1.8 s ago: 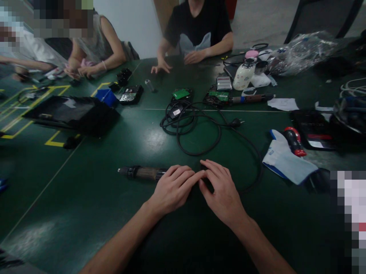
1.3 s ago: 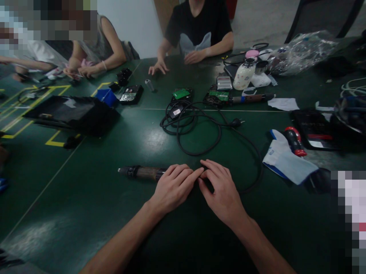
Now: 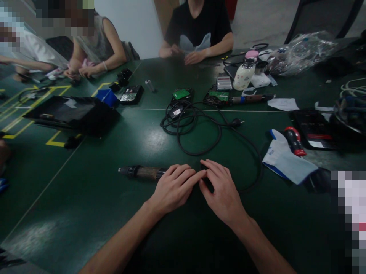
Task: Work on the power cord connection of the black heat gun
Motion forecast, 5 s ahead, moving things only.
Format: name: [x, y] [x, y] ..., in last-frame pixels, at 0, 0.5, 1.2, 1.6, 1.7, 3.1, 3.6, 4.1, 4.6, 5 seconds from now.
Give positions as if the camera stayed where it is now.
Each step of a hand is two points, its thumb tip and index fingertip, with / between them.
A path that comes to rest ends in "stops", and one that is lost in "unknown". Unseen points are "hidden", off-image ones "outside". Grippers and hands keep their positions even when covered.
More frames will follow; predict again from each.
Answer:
left hand: [194, 181]/[205, 170] [193, 180]/[203, 170] [193, 180]/[204, 171] [194, 181]/[205, 172] [193, 183]/[206, 174] [188, 179]/[193, 172] stops

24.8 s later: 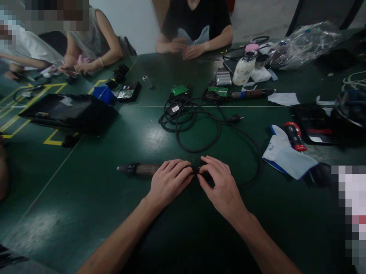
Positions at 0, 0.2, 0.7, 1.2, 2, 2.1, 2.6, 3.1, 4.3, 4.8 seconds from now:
black corded heat gun with brown grip: [150, 170] [150, 170] [151, 170] [150, 170] [151, 170] [151, 170] [96, 174] [58, 195] [151, 167] [151, 165]
left hand: [190, 175]/[193, 170] [190, 176]/[194, 171] [190, 176]/[193, 172] [190, 176]/[192, 172] [189, 176]/[193, 174] [189, 176]/[192, 175] [135, 147]/[132, 147] [97, 151]/[90, 149] [191, 178]/[191, 175] [186, 177]/[188, 171]
right hand: [202, 174]/[200, 174] [202, 174]/[199, 174] [202, 174]/[199, 174] [202, 174]/[199, 174] [200, 175]/[198, 174] [201, 174]/[198, 173] [214, 169]/[210, 168] [213, 167]/[209, 166] [197, 179]/[199, 180] [194, 182]/[194, 181]

